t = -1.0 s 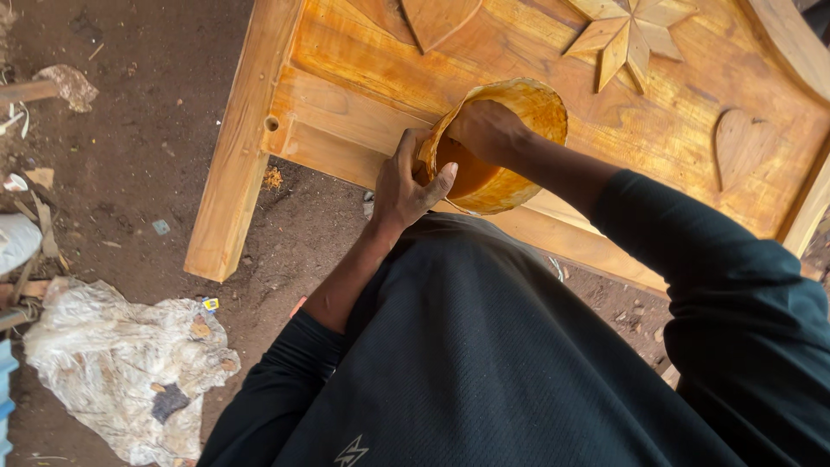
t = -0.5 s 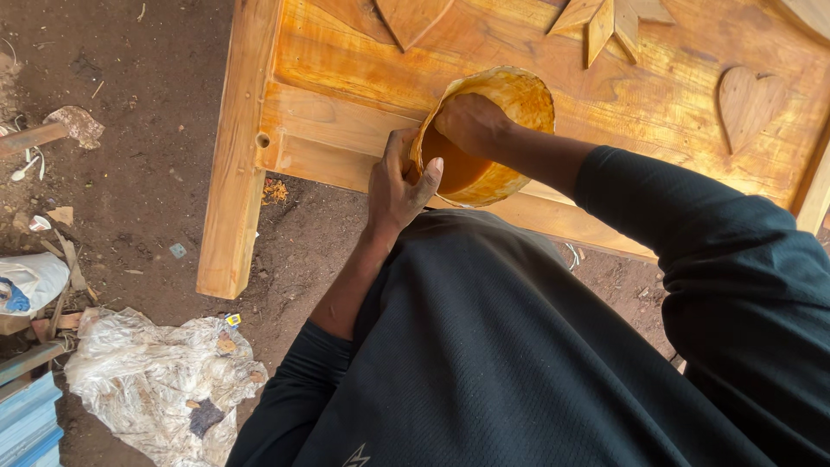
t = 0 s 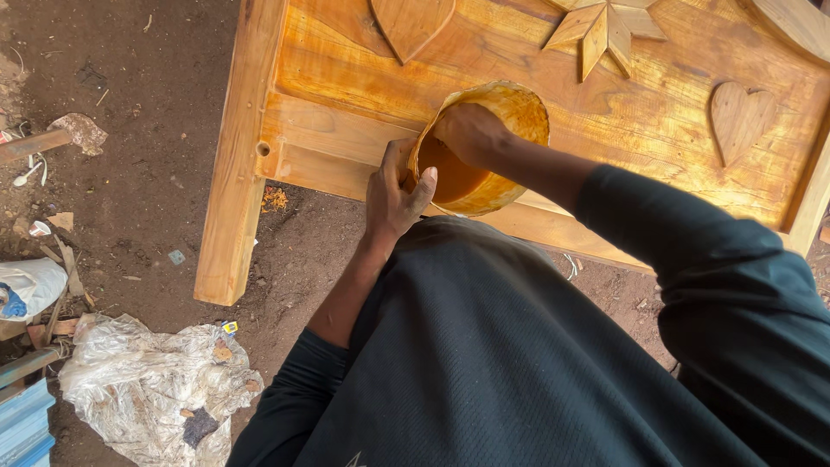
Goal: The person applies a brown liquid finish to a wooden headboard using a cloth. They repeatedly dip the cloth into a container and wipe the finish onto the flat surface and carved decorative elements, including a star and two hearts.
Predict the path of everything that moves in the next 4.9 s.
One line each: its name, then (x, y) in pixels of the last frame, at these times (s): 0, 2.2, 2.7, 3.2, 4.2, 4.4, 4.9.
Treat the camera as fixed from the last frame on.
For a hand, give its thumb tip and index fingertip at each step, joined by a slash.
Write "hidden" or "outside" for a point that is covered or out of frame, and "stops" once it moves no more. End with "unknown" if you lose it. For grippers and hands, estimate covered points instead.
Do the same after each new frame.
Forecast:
stained plastic container: (480, 148) (446, 186) (449, 183) (451, 181) stops
small stain-soaked cloth: hidden (580, 46) outside outside (627, 41) (589, 47) (607, 47)
left hand: (436, 170)/(416, 146) (411, 193)/(384, 170) (416, 189)/(389, 165) (418, 188)/(391, 162) (415, 188)/(391, 160) (417, 186)/(394, 156) (418, 187)/(397, 156)
right hand: (450, 136)/(449, 139) (589, 55)/(584, 28) (618, 1)/outside outside (629, 43)/(626, 31) (602, 54)/(598, 40) (615, 60)/(608, 46)

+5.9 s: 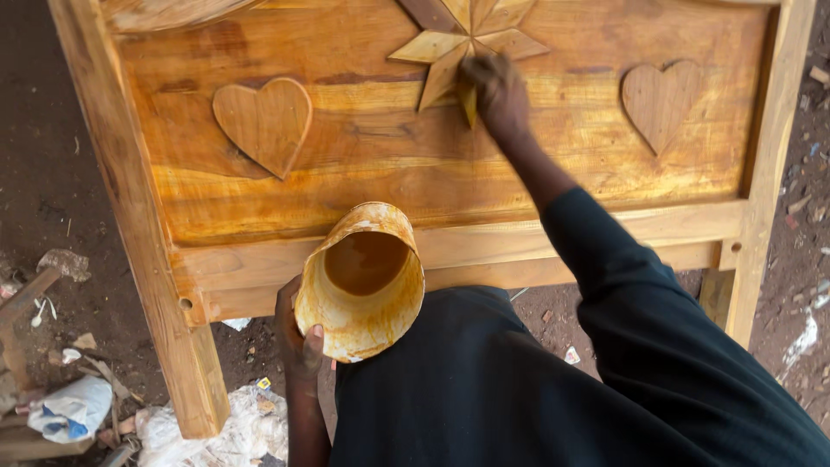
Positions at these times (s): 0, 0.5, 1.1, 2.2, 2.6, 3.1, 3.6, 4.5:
stained plastic container: (362, 280) (366, 282) (368, 282) (372, 280) (372, 281) (373, 282) (371, 280) (291, 393)
small stain-soaked cloth: (469, 70) (450, 67) (431, 9) (422, 53) (456, 8) (455, 58) (475, 48) (413, 113)
left hand: (318, 327)/(305, 277) (321, 324)/(306, 275) (325, 323)/(307, 274) (328, 322)/(310, 271) (326, 323)/(309, 272) (325, 324)/(309, 273) (327, 322)/(309, 272) (297, 459)/(277, 438)
right hand: (479, 72)/(463, 57) (467, 71)/(448, 51) (433, 21)/(417, 8) (434, 61)/(419, 43) (460, 1)/(448, 1) (459, 59)/(446, 52) (480, 61)/(464, 46) (418, 123)/(406, 116)

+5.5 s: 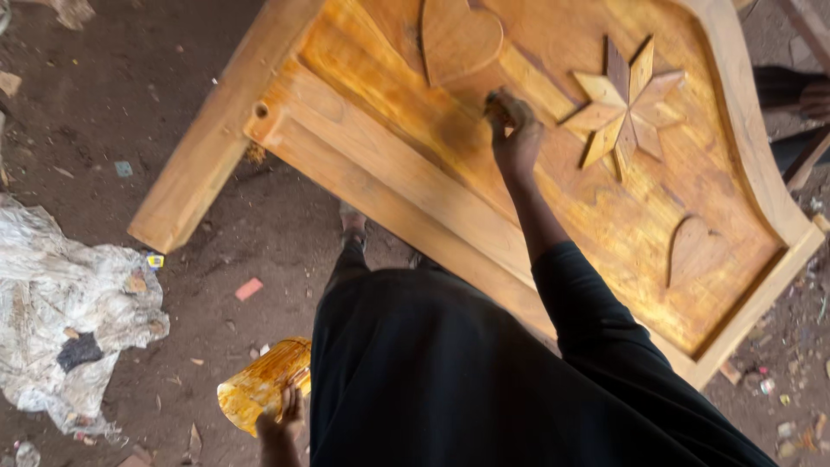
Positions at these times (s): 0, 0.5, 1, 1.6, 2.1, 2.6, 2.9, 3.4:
stained plastic container: (268, 384) (225, 368) (271, 377) (253, 330) (279, 331) (267, 332) (262, 317) (266, 310)
small stain-soaked cloth: (498, 106) (502, 44) (432, 85) (440, 78) (438, 48) (425, 64) outside (514, 56)
left hand: (265, 402)/(278, 384) (226, 397)/(247, 371) (267, 381)/(285, 365) (248, 361)/(271, 349) (285, 351)/(299, 338) (275, 348)/(291, 332) (261, 342)/(284, 331) (265, 333)/(289, 319)
right hand: (494, 116)/(498, 102) (500, 50)/(499, 34) (436, 95)/(430, 77) (445, 87)/(434, 75) (440, 55)/(427, 44) (432, 68)/(424, 55) (457, 6)/outside (516, 58)/(513, 47)

